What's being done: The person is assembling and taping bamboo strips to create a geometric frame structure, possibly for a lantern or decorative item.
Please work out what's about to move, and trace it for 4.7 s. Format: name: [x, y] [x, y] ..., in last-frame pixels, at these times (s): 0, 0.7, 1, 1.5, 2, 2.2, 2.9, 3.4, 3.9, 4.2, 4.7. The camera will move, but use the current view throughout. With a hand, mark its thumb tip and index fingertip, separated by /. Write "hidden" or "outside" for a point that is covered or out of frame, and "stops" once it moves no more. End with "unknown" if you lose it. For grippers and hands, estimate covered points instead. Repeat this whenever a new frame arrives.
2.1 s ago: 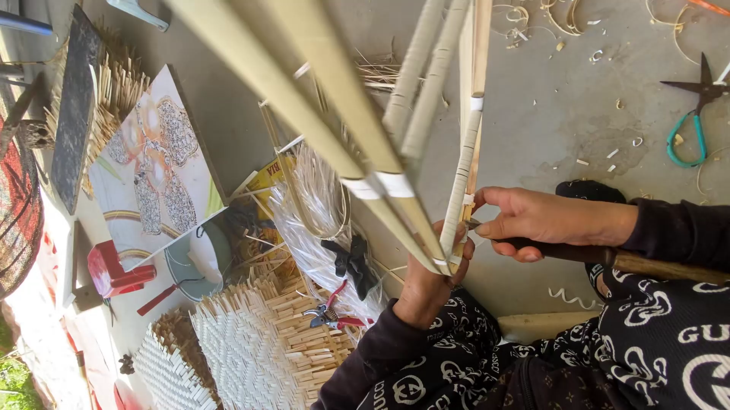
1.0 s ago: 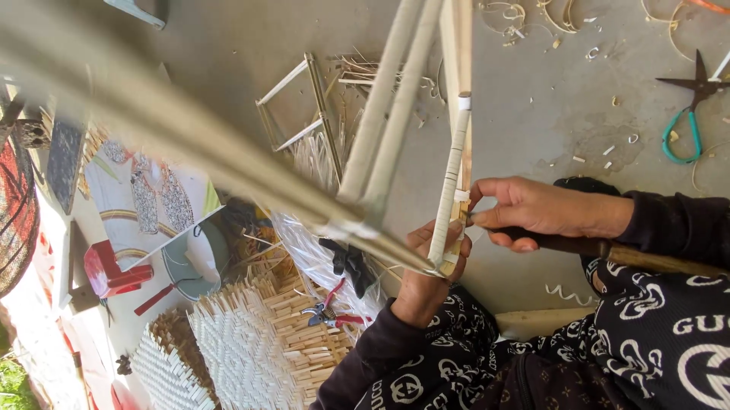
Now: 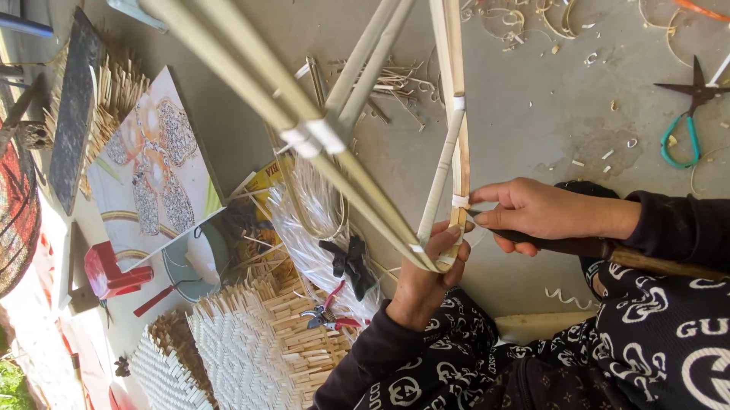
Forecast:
long U-shaped bamboo frame with crossbars: [382, 131] [443, 145] [439, 152] [464, 157] [494, 141] [513, 144] [491, 131] [518, 135] [484, 134] [482, 138] [520, 150]
wooden-handled knife: [599, 248] [609, 242] [608, 251] [626, 241] [606, 257] [607, 256] [604, 250] [620, 241] [606, 241] [604, 252] [621, 240]
left hand: [453, 229]/[469, 226] [452, 217]/[472, 222] [453, 218]/[472, 213] [458, 244]/[477, 244] [453, 221]/[473, 213] [457, 223]/[474, 215] [453, 222]/[471, 213] [457, 228]/[476, 222] [462, 229]/[480, 214] [458, 223]/[476, 212] [455, 242]/[474, 238]
right hand: [475, 220]/[454, 206] [476, 213]/[463, 206] [474, 222]/[458, 211] [513, 181]/[490, 174] [479, 229]/[469, 231] [480, 232]/[471, 241] [473, 228]/[472, 237] [498, 197]/[495, 210] [489, 205]/[474, 200] [475, 223]/[458, 211] [512, 191]/[509, 209]

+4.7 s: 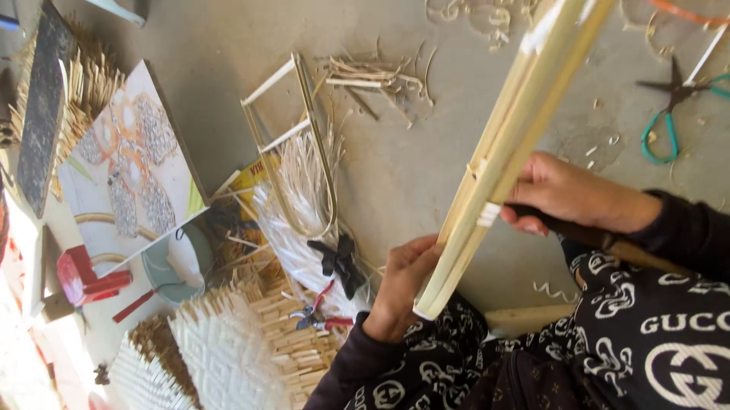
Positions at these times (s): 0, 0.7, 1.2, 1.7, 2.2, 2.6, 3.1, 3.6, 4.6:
long U-shaped bamboo frame with crossbars: [502, 154] [501, 154] [503, 161] [498, 164] [439, 162] [439, 146] [417, 138] [348, 157] [400, 146]
wooden-handled knife: [599, 239] [592, 250] [596, 250] [596, 249] [570, 247] [501, 209] [465, 198] [483, 131] [567, 241]
left hand: [442, 245]/[460, 240] [444, 245]/[463, 238] [439, 256]/[457, 253] [433, 266]/[452, 261] [439, 231]/[453, 227] [447, 206]/[459, 205] [431, 201]/[444, 202] [411, 193]/[422, 182] [433, 188]/[444, 203]
right hand: [496, 194]/[493, 211] [482, 216]/[474, 225] [485, 216]/[476, 228] [489, 210]/[483, 229] [458, 223]/[449, 216] [477, 233]/[465, 179] [464, 208]/[444, 184] [459, 139]/[459, 117] [462, 210]/[452, 200]

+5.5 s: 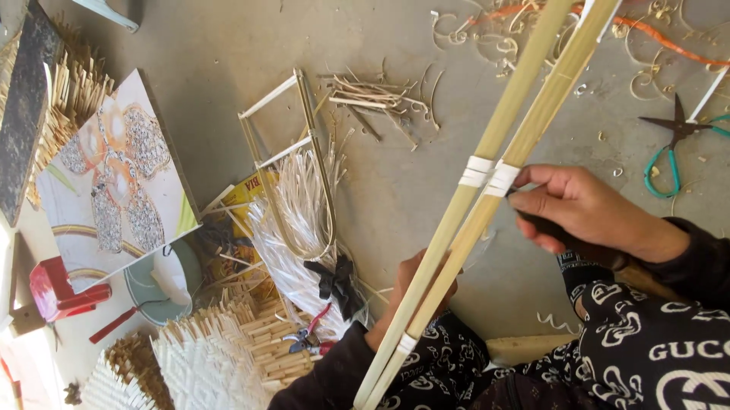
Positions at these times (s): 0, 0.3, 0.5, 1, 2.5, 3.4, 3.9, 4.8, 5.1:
long U-shaped bamboo frame with crossbars: [485, 188] [491, 194] [477, 187] [481, 201] [473, 205] [454, 185] [378, 170] [438, 206] [469, 205]
wooden-handled knife: [605, 256] [586, 261] [580, 270] [587, 264] [594, 272] [511, 209] [540, 215] [607, 227] [610, 249]
left hand: [436, 252]/[454, 266] [440, 236]/[451, 249] [443, 220]/[457, 231] [436, 240]/[448, 253] [428, 260]/[440, 269] [456, 231]/[462, 212] [430, 187]/[440, 193] [441, 187]/[456, 190] [451, 175]/[469, 190]
right hand: [516, 203]/[498, 205] [498, 209]/[496, 224] [472, 231]/[466, 249] [488, 200]/[483, 213] [490, 223]/[465, 211] [498, 229]/[488, 184] [468, 187]/[442, 161] [519, 160]/[482, 173] [504, 196]/[469, 190]

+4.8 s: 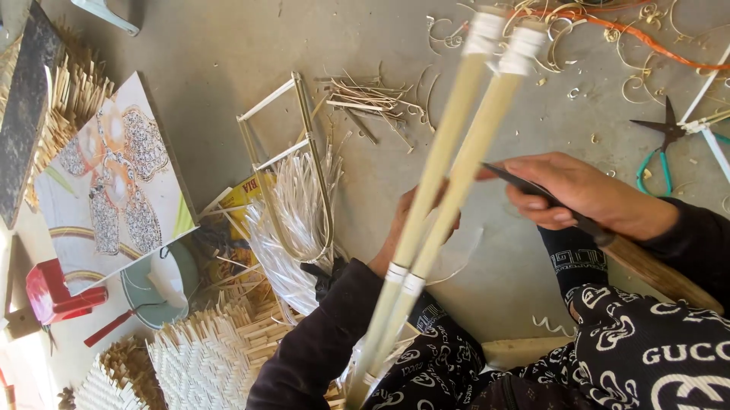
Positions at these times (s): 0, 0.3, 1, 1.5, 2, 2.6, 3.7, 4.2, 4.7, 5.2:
long U-shaped bamboo frame with crossbars: [433, 211] [464, 210] [466, 245] [509, 246] [469, 242] [475, 251] [486, 281] [415, 263] [437, 293] [437, 298]
wooden-handled knife: [599, 233] [604, 254] [607, 263] [583, 274] [597, 273] [608, 256] [610, 266] [594, 271] [605, 282] [606, 279]
left hand: [437, 191]/[452, 195] [447, 179]/[465, 194] [444, 222]/[459, 243] [449, 186]/[461, 209] [442, 203]/[455, 224] [433, 211]/[446, 238] [434, 239]/[444, 264] [421, 240]/[442, 262] [425, 253]/[441, 276] [421, 257]/[436, 279]
right hand: [514, 167]/[478, 178] [499, 202]/[464, 195] [521, 204]/[497, 189] [483, 224]/[459, 198] [494, 205]/[480, 208] [524, 208]/[513, 210] [528, 201]/[510, 196] [497, 215]/[475, 202] [518, 229]/[503, 226] [508, 224]/[478, 200]

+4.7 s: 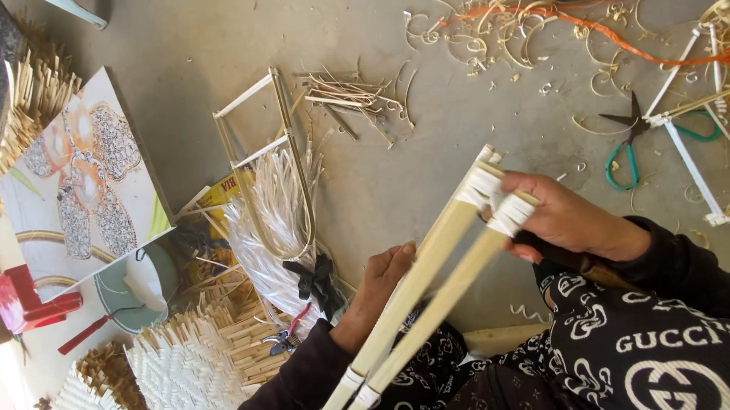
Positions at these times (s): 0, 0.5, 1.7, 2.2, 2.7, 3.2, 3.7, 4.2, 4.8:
long U-shaped bamboo frame with crossbars: [422, 285] [425, 292] [353, 187] [391, 129] [363, 187] [382, 151] [409, 134] [319, 169] [398, 283]
wooden-handled knife: [582, 263] [577, 257] [460, 108] [522, 131] [581, 153] stops
left hand: [409, 246]/[425, 268] [405, 250]/[421, 271] [390, 167]/[407, 184] [312, 120]/[342, 116] [359, 204]/[355, 146] [388, 243]/[396, 183] [383, 227]/[366, 190] [335, 235]/[303, 212] [436, 356]/[439, 338]
right hand: [498, 218]/[484, 216] [488, 213]/[458, 190] [452, 117]/[432, 88] [497, 94]/[460, 96] [478, 104]/[435, 94] [464, 134]/[437, 112] [485, 133]/[468, 118] [436, 199]/[419, 189] [431, 229]/[422, 250]

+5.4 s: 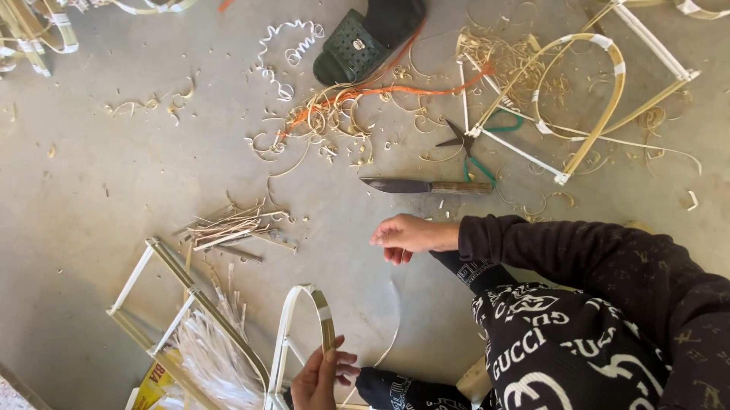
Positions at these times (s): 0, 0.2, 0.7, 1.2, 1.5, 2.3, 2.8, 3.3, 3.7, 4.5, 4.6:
long U-shaped bamboo frame with crossbars: [302, 347] [296, 339] [242, 347] [228, 403] stops
wooden-handled knife: [425, 187] [425, 187] [425, 187] [425, 187] [425, 187] [382, 207] [407, 274] [435, 272] [453, 272] [441, 304] [441, 304]
short arched bamboo frame: [559, 114] [559, 114] [559, 114] [551, 116] [394, 157] [268, 231] [258, 238] [293, 233] [311, 235] [321, 233] [327, 247]
left hand: [330, 353]/[338, 340] [321, 348]/[326, 332] [326, 355]/[323, 335] [332, 348]/[318, 326] [345, 295]/[355, 279] [308, 292]/[320, 283] [282, 287]/[298, 263] [302, 286]/[312, 263] [318, 276]/[336, 255] [310, 281]/[330, 270] [312, 280]/[323, 258]
right hand: [378, 241]/[372, 246] [380, 209]/[373, 213] [419, 179]/[410, 166] [599, 98]/[598, 101] [406, 139]/[395, 138] [388, 223]/[380, 213] [361, 276]/[333, 263] [367, 253]/[349, 262] [365, 264]/[347, 265] [361, 298]/[341, 298] [359, 300]/[328, 293]

